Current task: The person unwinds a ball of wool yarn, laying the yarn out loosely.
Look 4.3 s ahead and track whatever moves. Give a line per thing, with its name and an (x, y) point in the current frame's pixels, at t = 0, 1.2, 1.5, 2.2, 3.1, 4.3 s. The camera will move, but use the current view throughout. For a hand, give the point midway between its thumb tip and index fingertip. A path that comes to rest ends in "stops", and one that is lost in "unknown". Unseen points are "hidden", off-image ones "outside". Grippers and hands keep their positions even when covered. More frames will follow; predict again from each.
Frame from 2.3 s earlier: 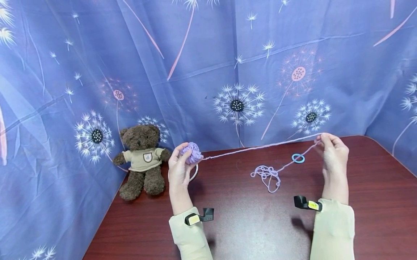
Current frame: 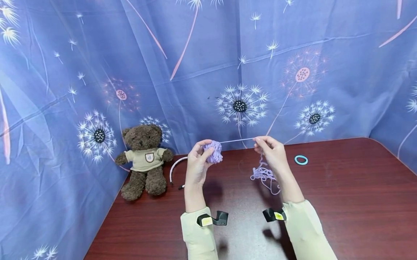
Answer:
purple ball of yarn: (213, 152) (211, 147) (209, 147) (204, 145) (213, 145) (224, 144)
left hand: (214, 146) (211, 143) (209, 143) (202, 141) (212, 140) (227, 142)
right hand: (257, 139) (291, 132) (295, 132) (299, 134) (226, 157) (236, 148)

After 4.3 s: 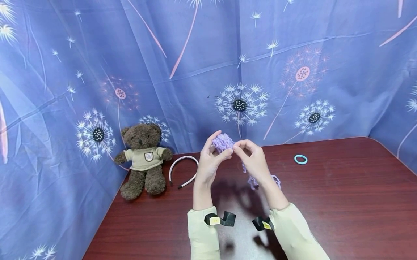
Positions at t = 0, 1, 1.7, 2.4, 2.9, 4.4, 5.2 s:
purple ball of yarn: (223, 144) (221, 147) (209, 141) (215, 143) (212, 144) (208, 147) (224, 150)
left hand: (227, 141) (224, 148) (208, 142) (216, 138) (215, 141) (206, 143) (222, 147)
right hand: (236, 148) (278, 131) (288, 130) (298, 129) (307, 129) (329, 136) (288, 137)

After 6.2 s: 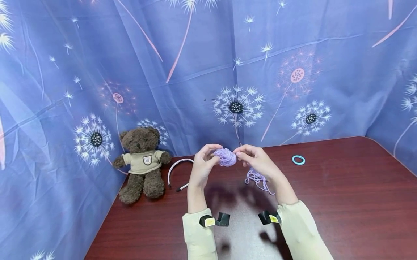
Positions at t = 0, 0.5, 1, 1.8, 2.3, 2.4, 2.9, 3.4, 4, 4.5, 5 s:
purple ball of yarn: (225, 157) (222, 154) (222, 152) (219, 152) (226, 164) (225, 160) (208, 153) (218, 154) (229, 155) stops
left hand: (223, 154) (221, 147) (229, 150) (222, 149) (232, 157) (230, 154) (213, 147) (223, 149) (233, 148) (234, 150) (231, 153)
right hand: (237, 154) (232, 155) (239, 149) (267, 135) (279, 132) (282, 132) (298, 131) (281, 139) (240, 158) (250, 153) (268, 139)

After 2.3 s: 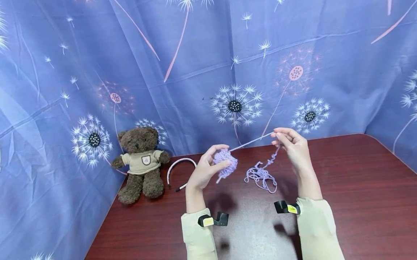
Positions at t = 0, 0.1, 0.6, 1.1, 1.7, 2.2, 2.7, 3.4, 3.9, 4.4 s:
purple ball of yarn: (225, 163) (224, 159) (207, 153) (217, 154) (228, 154) (226, 153) (225, 154) (214, 148) (207, 146) (202, 145)
left hand: (231, 156) (229, 153) (211, 146) (222, 148) (232, 148) (233, 149) (230, 152) (216, 145) (208, 144) (202, 144)
right hand: (278, 131) (281, 131) (297, 129) (280, 138) (239, 157) (249, 152) (267, 138) (276, 135) (276, 136) (288, 134)

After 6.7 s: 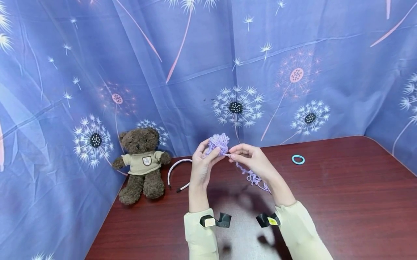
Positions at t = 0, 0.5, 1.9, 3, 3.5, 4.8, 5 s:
right hand: (233, 154) (249, 146) (275, 136) (231, 157) (253, 141) (232, 155) (229, 161)

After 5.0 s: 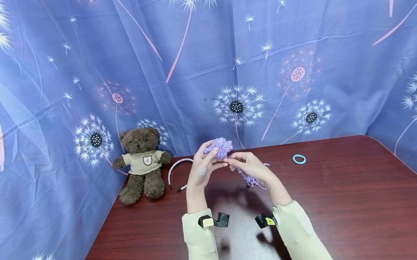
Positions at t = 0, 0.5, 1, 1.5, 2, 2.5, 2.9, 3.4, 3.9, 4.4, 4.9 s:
purple ball of yarn: (220, 148) (217, 149) (216, 149) (212, 148) (210, 149) (211, 149) (204, 148) (200, 147) (203, 147) (212, 147) (218, 147)
left hand: (219, 146) (216, 146) (215, 146) (210, 146) (208, 148) (209, 147) (202, 147) (197, 146) (201, 146) (210, 145) (217, 145)
right hand: (230, 161) (245, 147) (257, 140) (275, 136) (284, 135) (286, 134) (292, 134) (300, 132) (290, 135) (275, 137) (248, 144)

